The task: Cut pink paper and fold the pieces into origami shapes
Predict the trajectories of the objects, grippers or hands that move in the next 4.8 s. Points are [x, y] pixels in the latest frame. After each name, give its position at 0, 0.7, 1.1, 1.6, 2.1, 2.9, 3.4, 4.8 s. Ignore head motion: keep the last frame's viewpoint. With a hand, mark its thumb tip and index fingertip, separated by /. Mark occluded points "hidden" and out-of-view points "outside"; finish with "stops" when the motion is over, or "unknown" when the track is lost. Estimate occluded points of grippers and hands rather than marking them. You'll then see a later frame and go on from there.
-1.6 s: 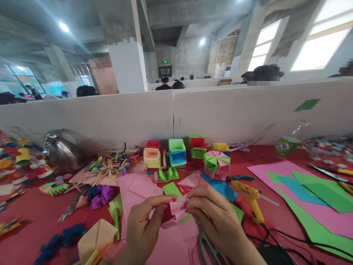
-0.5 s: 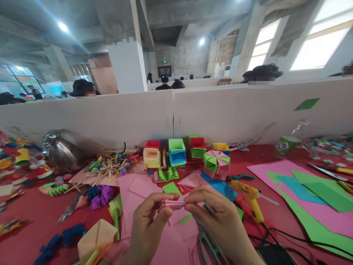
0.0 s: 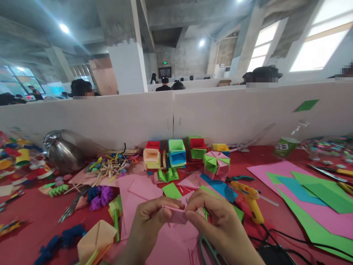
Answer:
folded pink origami piece: [176, 214] [179, 208] [179, 206] [179, 203] [180, 203] [178, 206] [180, 209] [180, 209]
left hand: [170, 208]/[179, 208] [172, 215]/[173, 203] [170, 211]/[172, 208] [171, 212]/[171, 209] [173, 210]/[178, 204] [172, 208]/[176, 209] [175, 209]/[179, 209] [174, 200]/[175, 193]
right hand: [185, 210]/[189, 219] [188, 206]/[186, 209] [189, 208]/[186, 209] [189, 208]/[185, 205] [188, 207]/[184, 205] [188, 207]/[180, 207] [187, 209]/[184, 217] [189, 194]/[187, 199]

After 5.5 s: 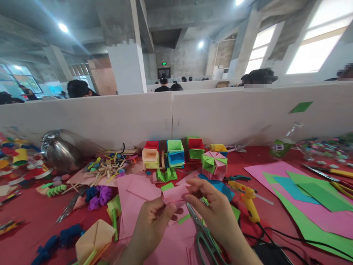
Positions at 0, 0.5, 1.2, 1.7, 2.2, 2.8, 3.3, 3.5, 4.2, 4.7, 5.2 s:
folded pink origami piece: [176, 195] [175, 192] [169, 196] [173, 203] [173, 210] [172, 225] [171, 224] [174, 227] [180, 198] stops
left hand: [177, 201]/[181, 205] [180, 206]/[182, 209] [170, 203]/[161, 177] [176, 211]/[170, 184] [171, 208]/[175, 191] [174, 218]/[185, 216] [173, 215]/[186, 217] [175, 217]/[183, 211] [175, 208]/[177, 203] [176, 210]/[179, 199] [178, 211]/[180, 203]
right hand: [186, 193]/[186, 184] [175, 204]/[176, 201] [180, 207]/[172, 199] [182, 206]/[172, 188] [179, 217]/[173, 194] [189, 216]/[179, 217] [183, 224]/[176, 221] [184, 220]/[180, 223] [190, 198]/[186, 200] [187, 203]/[184, 204] [186, 200]/[183, 202]

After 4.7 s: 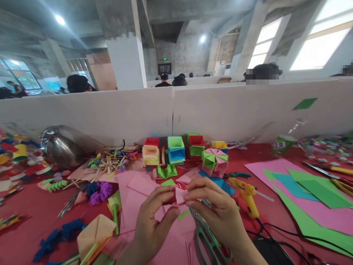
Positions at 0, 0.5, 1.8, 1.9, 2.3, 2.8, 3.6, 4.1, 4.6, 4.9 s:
folded pink origami piece: [180, 196] [180, 195] [178, 202] [177, 203] [178, 207] [178, 204] [180, 211] stops
left hand: [176, 206]/[180, 196] [178, 207]/[181, 199] [172, 198]/[175, 190] [174, 199]/[175, 192] [173, 200]/[178, 197] [172, 199]/[179, 197] [173, 203]/[181, 200] stops
right hand: [188, 199]/[185, 200] [187, 196]/[184, 198] [188, 197]/[188, 196] [187, 199]/[185, 195] [188, 203]/[184, 206] [185, 201]/[186, 200] [190, 207]/[192, 208] [192, 201]/[192, 205] [194, 200]/[192, 204] [195, 200]/[191, 206]

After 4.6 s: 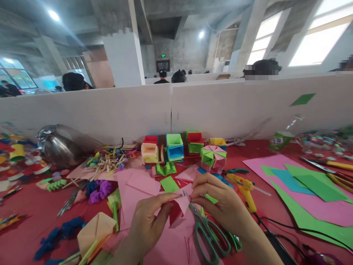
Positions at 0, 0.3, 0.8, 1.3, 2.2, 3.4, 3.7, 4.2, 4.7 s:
folded pink origami piece: [181, 205] [181, 206] [180, 203] [179, 208] [177, 201] [177, 204] [177, 204] [176, 197] [175, 197]
left hand: [171, 202]/[181, 196] [171, 201]/[180, 196] [172, 202]/[181, 197] [174, 198]/[183, 196] [173, 195]/[179, 193] [176, 199]/[178, 199] [175, 200]/[179, 200] [175, 199]/[175, 186] [175, 196]/[180, 200]
right hand: [193, 196]/[191, 200] [194, 196]/[190, 201] [188, 202]/[184, 205] [188, 199]/[185, 203] [186, 196]/[184, 196] [184, 201]/[184, 205] [184, 202]/[184, 206] [188, 192]/[189, 200] [186, 190]/[185, 197]

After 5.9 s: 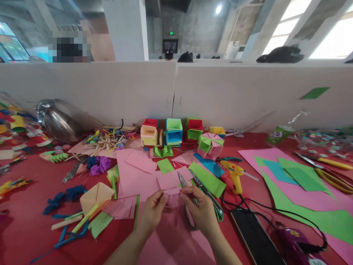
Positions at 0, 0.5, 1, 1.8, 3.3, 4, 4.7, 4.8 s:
folded pink origami piece: [173, 197] [171, 198] [169, 199] [167, 204] [160, 199] [149, 195] [143, 189] [145, 187]
folded green origami piece: [159, 152] [159, 152] [159, 152] [159, 152] [159, 152] [157, 151] [157, 178] [160, 183]
left hand: [169, 193]/[173, 196] [167, 197]/[173, 195] [165, 196]/[171, 195] [166, 198]/[169, 203] [159, 188]/[166, 186] [147, 182]/[156, 182] [139, 179]/[144, 176] [143, 181]/[145, 177]
right hand: [182, 194]/[180, 193] [179, 198]/[179, 201] [178, 200]/[175, 201] [170, 203]/[176, 207] [171, 193]/[166, 194] [160, 152]/[161, 147] [164, 175]/[158, 170] [165, 184]/[158, 179]

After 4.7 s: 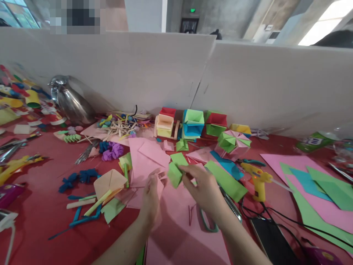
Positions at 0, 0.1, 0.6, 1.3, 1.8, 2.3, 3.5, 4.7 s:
folded pink origami piece: [159, 184] [162, 183] hidden hidden hidden hidden [166, 146] [168, 145]
folded green origami piece: [175, 174] [178, 180] [171, 207] [179, 212] [185, 201] [185, 195] hidden [180, 145]
large pink paper sheet: [146, 163] [146, 163] [146, 163] [146, 163] [146, 163] [146, 163] [146, 163] [149, 155]
left hand: [155, 174]/[160, 171] [160, 177]/[161, 172] [165, 178]/[184, 199] [190, 227]/[194, 209] [186, 200]/[189, 204] [181, 196]/[186, 198] [173, 186]/[168, 174] [199, 250]/[193, 252]
right hand: [184, 173]/[177, 167] [185, 184]/[176, 177] [179, 198]/[172, 192] [184, 207]/[180, 208] [190, 196]/[189, 196] [191, 196]/[191, 196] [164, 151]/[165, 145] [146, 175]/[145, 167]

